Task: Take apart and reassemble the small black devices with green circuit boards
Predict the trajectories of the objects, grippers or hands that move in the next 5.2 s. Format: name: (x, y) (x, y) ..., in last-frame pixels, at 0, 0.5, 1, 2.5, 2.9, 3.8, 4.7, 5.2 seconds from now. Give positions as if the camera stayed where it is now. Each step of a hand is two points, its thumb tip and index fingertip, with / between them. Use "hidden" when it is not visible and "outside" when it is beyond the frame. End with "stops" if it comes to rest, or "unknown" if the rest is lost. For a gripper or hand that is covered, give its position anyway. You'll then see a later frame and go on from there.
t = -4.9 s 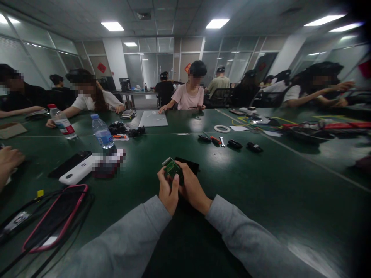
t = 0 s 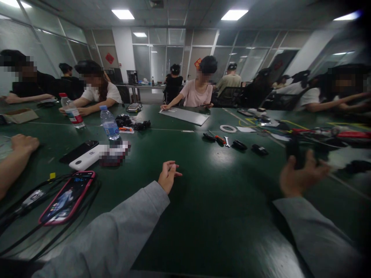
green circuit board: hidden (170, 159) (174, 167) (172, 170) (173, 171) (174, 162) (172, 164) (171, 160)
black plastic device case: (300, 152) (170, 164) (172, 166) (172, 169) (174, 169) (184, 161) (185, 159) (200, 155)
left hand: (175, 164)/(174, 163) (162, 154)/(173, 157) (171, 159)/(169, 160) (170, 158)/(174, 157) (171, 158)/(175, 157) (171, 158)/(174, 156) (172, 160)/(169, 157) (167, 157)/(169, 156)
right hand: (276, 155)/(298, 149) (173, 170)/(174, 158) (171, 174)/(176, 159) (178, 167)/(175, 161) (180, 167)/(178, 162) (182, 165)/(184, 155) (184, 163)/(186, 152) (197, 155)/(197, 152)

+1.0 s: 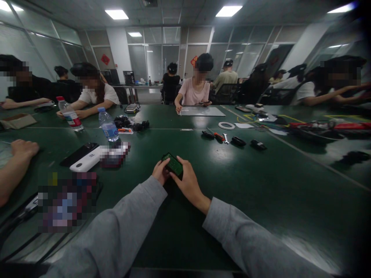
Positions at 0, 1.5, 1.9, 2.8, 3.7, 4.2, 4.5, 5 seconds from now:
green circuit board: (174, 165) (172, 169) (174, 169) (174, 161) (172, 163) (171, 159) stops
black plastic device case: (172, 164) (173, 167) (174, 167) (184, 159) (185, 157) (199, 153) (190, 156) (191, 159)
right hand: (172, 172)/(176, 158) (178, 165)/(176, 160) (180, 165)/(178, 160) (182, 163)/(183, 153) (184, 162)/(186, 151) (196, 153)/(196, 150) (192, 158)/(191, 151) (194, 158)/(189, 154)

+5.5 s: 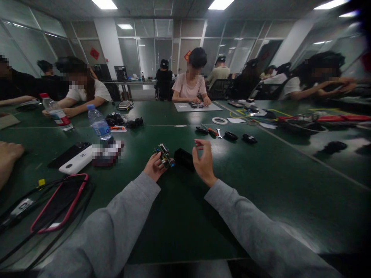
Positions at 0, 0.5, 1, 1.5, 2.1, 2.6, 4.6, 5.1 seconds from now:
green circuit board: (166, 157) (165, 156) (173, 155) (169, 162) (173, 160) (184, 147) hidden hidden
left hand: (161, 153)/(163, 151) (167, 157)/(162, 155) (162, 152)/(161, 153) (168, 159)/(170, 154) (167, 158)/(170, 152) (164, 154)/(169, 152) (166, 155)/(172, 155) (167, 156)/(172, 156)
right hand: (196, 149)/(196, 141) (170, 171)/(166, 155) (177, 159)/(181, 148) (176, 157)/(172, 158) (170, 167)/(171, 153) (184, 153)/(188, 138) unknown

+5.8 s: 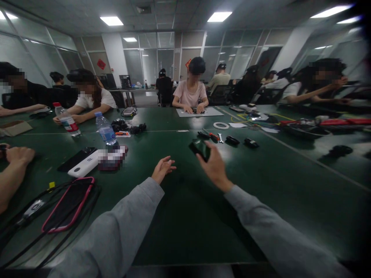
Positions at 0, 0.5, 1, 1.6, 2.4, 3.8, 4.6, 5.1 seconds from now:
green circuit board: (201, 148) (168, 166) (170, 167) (175, 159) (172, 161) (169, 160) hidden hidden
black plastic device case: (199, 150) (167, 165) (168, 166) (175, 160) (171, 160) (177, 162) stops
left hand: (171, 160)/(170, 157) (168, 161)/(163, 156) (168, 159)/(165, 153) (174, 165)/(169, 155) (170, 162)/(164, 154) (170, 160)/(167, 154) (169, 159)/(167, 154) (169, 159)/(170, 156)
right hand: (202, 155)/(210, 142) (181, 163)/(179, 160) (176, 172)/(174, 161) (179, 167)/(182, 157) (175, 169)/(177, 158) (175, 169)/(181, 158) (173, 172)/(180, 158) (173, 172)/(179, 158)

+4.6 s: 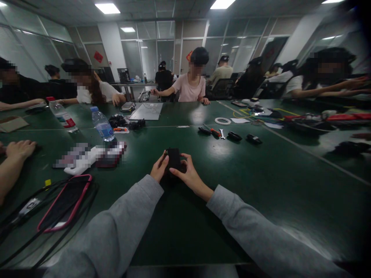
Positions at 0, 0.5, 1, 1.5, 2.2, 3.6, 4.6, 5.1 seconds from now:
black plastic device case: (174, 160) (173, 160) (174, 157) (187, 150) (187, 151) (181, 159) (185, 159) (184, 167)
left hand: (168, 156)/(167, 151) (168, 156)/(169, 153) (162, 153)/(167, 153) (160, 152)/(169, 155) (155, 152)/(165, 154) (158, 152)/(165, 154) (156, 152)/(165, 154) (161, 152)/(171, 157)
right hand: (172, 170)/(180, 155) (173, 170)/(178, 155) (178, 163)/(183, 150) (196, 151)/(195, 149) (195, 148)/(187, 151) (189, 155)/(182, 157) (189, 154)/(187, 155) (196, 150)/(192, 149)

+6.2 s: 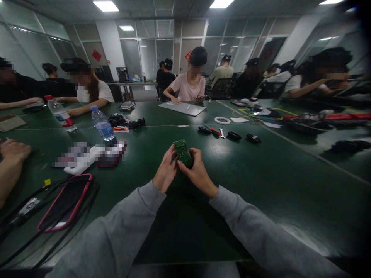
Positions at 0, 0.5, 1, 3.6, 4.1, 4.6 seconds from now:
green circuit board: (183, 153) (188, 147) (195, 145) hidden hidden hidden
left hand: (170, 150)/(175, 144) (170, 151)/(178, 149) (164, 149)/(171, 152) (171, 157)/(175, 161) (171, 157)/(175, 162) (169, 155)/(172, 156)
right hand: (179, 163)/(187, 151) (188, 152)/(195, 144) (190, 152)/(197, 139) unknown

